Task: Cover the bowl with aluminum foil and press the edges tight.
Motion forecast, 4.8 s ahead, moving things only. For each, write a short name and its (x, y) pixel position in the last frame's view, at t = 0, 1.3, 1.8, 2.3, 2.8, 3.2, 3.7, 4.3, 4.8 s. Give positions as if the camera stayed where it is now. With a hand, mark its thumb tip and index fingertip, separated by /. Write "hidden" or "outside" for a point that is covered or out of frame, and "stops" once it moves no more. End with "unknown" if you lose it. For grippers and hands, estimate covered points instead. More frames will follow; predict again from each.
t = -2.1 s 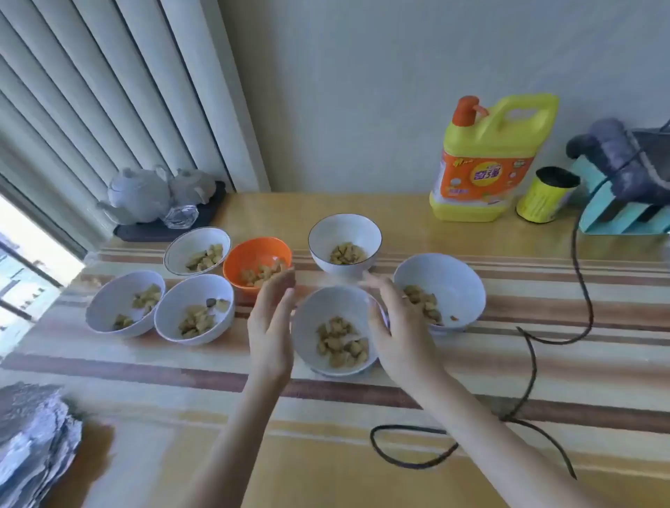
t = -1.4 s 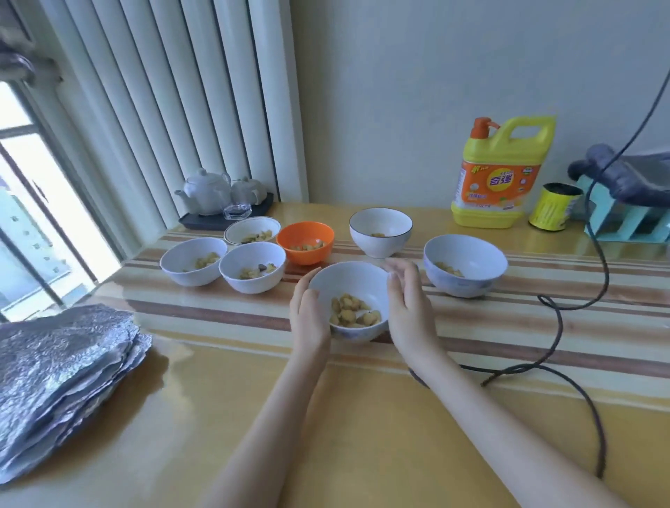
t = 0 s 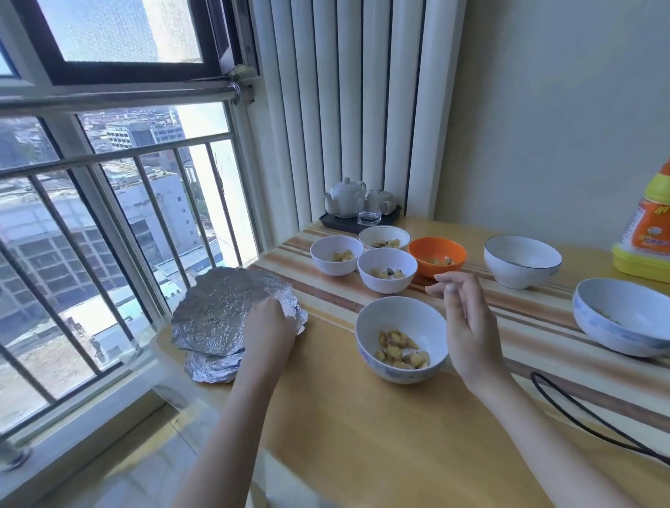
aluminum foil sheet: (228, 309) (323, 282) (396, 324) (398, 339) stops
left hand: (280, 319)/(275, 325) (271, 232)/(289, 233) (375, 309)/(347, 283) (374, 320)/(350, 300) (380, 283)/(372, 273) (389, 312)/(378, 287) (372, 285)/(363, 262) (379, 292)/(378, 310) (366, 285)/(369, 280)
right hand: (451, 286)/(435, 281) (356, 243)/(358, 236) (418, 272)/(435, 274) (429, 292)/(436, 282) (420, 277)/(414, 263) (399, 303)/(393, 291) (451, 278)/(443, 268) (434, 304)/(433, 318) (433, 278)/(419, 303)

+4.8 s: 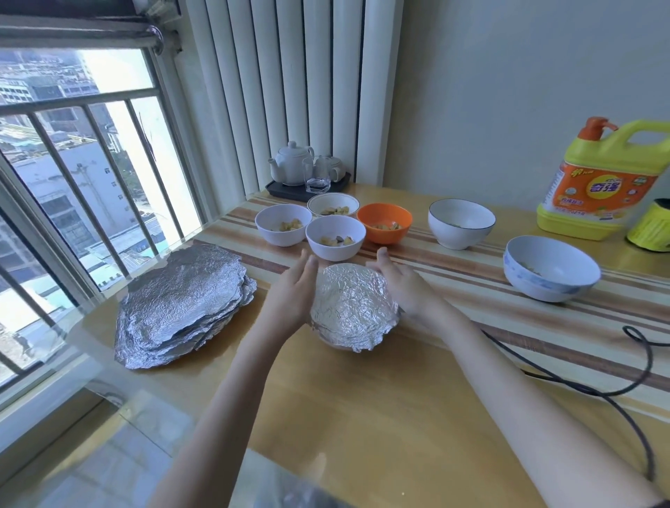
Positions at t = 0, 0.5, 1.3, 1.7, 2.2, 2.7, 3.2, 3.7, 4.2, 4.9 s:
aluminum foil sheet: (353, 304) (350, 307) (348, 309) (351, 309) (343, 311) (340, 312) (346, 313) (354, 308) (345, 307) (345, 306)
left hand: (312, 254)/(317, 248) (343, 253)/(358, 265) (335, 240)/(347, 241) (348, 251)/(364, 269) (346, 286)/(335, 239) (349, 360)/(345, 253) (354, 360)/(346, 254) (351, 367)/(344, 256) (338, 254)/(352, 263) (328, 248)/(340, 246)
right hand: (378, 243)/(367, 269) (391, 271)/(377, 264) (390, 263)/(393, 255) (394, 270)/(381, 272) (377, 267)/(363, 249) (342, 312)/(341, 279) (346, 332)/(347, 275) (347, 352)/(379, 253) (369, 267)/(363, 252) (383, 255)/(370, 259)

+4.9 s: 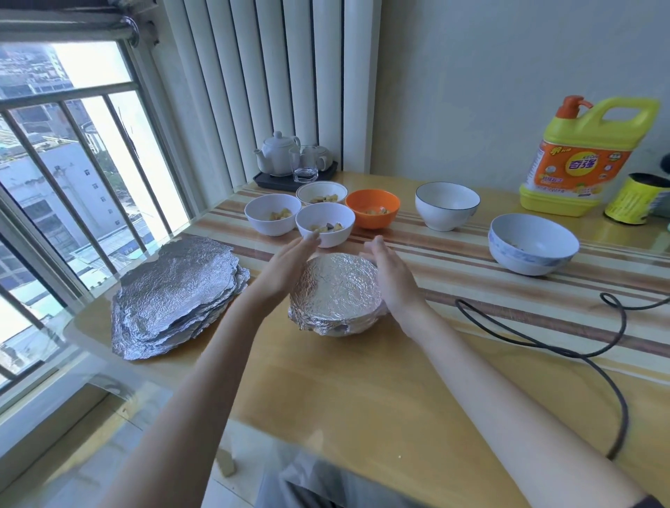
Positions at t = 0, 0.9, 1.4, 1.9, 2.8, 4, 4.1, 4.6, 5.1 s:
white bowl with blue pattern: (337, 312) (334, 314) (329, 313) (332, 312) (341, 298) stops
left hand: (318, 233)/(330, 231) (290, 229)/(314, 244) (295, 253)/(327, 259) (309, 241)/(340, 254) (290, 269)/(319, 258) (336, 231)/(351, 247) (336, 231)/(349, 246) (327, 217)/(325, 232) (335, 227)/(354, 248)
right hand: (372, 236)/(360, 242) (386, 232)/(361, 246) (375, 257)/(362, 254) (346, 244)/(334, 254) (370, 235)/(342, 247) (385, 264)/(389, 254) (384, 263)/(386, 254) (411, 234)/(390, 236) (375, 229)/(343, 244)

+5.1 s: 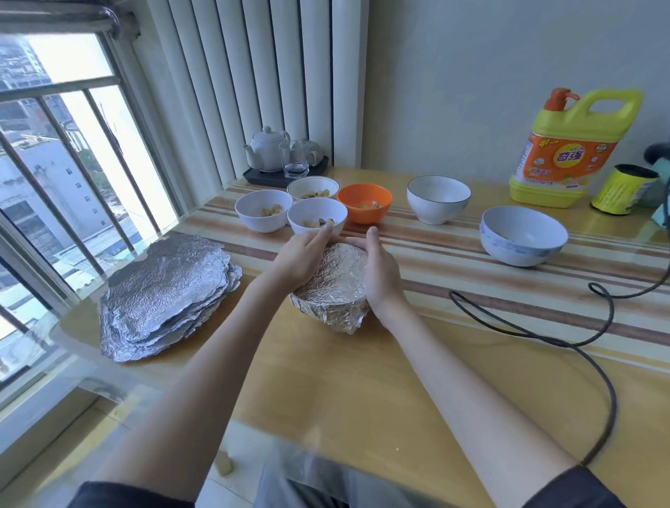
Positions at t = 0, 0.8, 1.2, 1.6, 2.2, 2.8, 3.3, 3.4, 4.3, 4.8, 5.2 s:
left hand: (328, 221)/(347, 242) (327, 217)/(347, 247) (359, 333)/(385, 253) (350, 327)/(384, 258) (352, 327)/(385, 257) (354, 328)/(384, 257) (353, 331)/(384, 259) (353, 331)/(384, 259) (355, 333)/(384, 256) (356, 333)/(370, 245) (371, 328)/(381, 238)
right hand: (368, 223)/(336, 239) (382, 240)/(351, 243) (378, 303)/(374, 305) (366, 294)/(368, 296) (367, 305)/(375, 302) (361, 308)/(373, 299) (363, 306)/(387, 306) (370, 306)/(390, 300) (403, 259)/(370, 263) (412, 231)/(382, 245) (373, 330)/(374, 323)

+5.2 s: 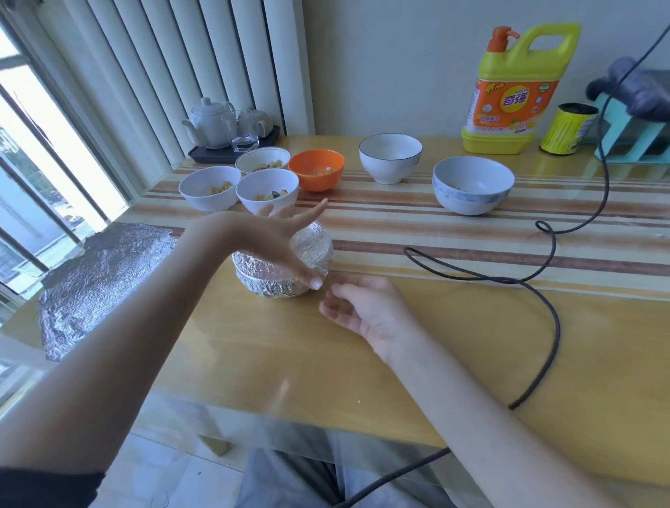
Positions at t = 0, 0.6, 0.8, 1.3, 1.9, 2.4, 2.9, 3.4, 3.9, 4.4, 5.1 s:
aluminum foil sheet: (291, 251) (290, 253) (291, 253) (289, 252) (288, 254) (289, 253) (288, 252) (287, 252) (277, 262) (281, 252) (284, 255)
left hand: (323, 292)/(330, 202) (301, 299)/(331, 221) (302, 298)/(332, 221) (302, 298)/(331, 221) (301, 301)/(333, 224) (301, 299)/(334, 225) (301, 298)/(332, 223) (307, 296)/(331, 224) (329, 277)/(306, 215) (287, 308)/(317, 201) (288, 305)/(323, 223)
right hand: (329, 295)/(329, 288) (321, 267)/(327, 268) (318, 260)/(323, 260) (314, 271)/(340, 257) (320, 271)/(333, 267) (323, 274)/(334, 257) (328, 261)/(334, 251) (354, 208)/(323, 224) (356, 215)/(329, 230) (284, 294)/(324, 257) (309, 274)/(318, 284)

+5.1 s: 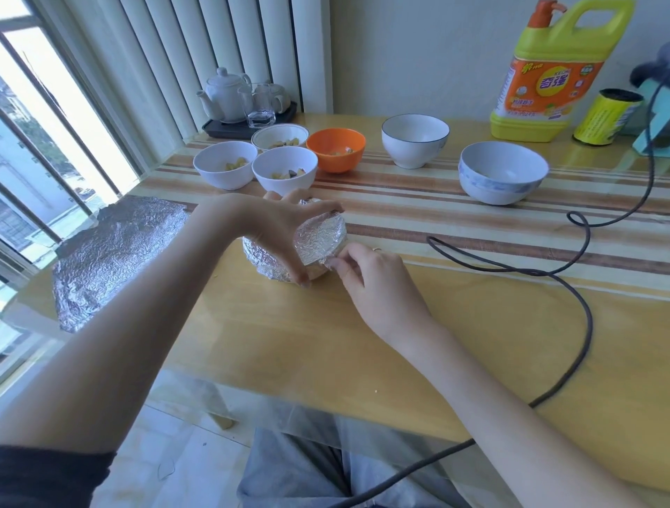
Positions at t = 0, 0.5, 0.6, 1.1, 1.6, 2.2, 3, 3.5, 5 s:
aluminum foil sheet: (303, 237) (302, 237) (302, 238) (302, 239) (301, 237) (302, 237) (297, 237) (297, 237) (283, 234)
left hand: (305, 288)/(344, 205) (305, 289)/(341, 201) (305, 289)/(341, 205) (306, 290)/(338, 209) (309, 288)/(339, 204) (310, 284)/(338, 203) (307, 299)/(346, 208) (304, 292)/(344, 213) (283, 288)/(323, 182)
right hand: (329, 258)/(337, 268) (329, 260)/(340, 233) (330, 262)/(335, 233) (317, 268)/(333, 225) (336, 255)/(346, 244) (329, 297)/(327, 248) (312, 270)/(337, 249) (330, 254)/(340, 252) (332, 296)/(343, 240)

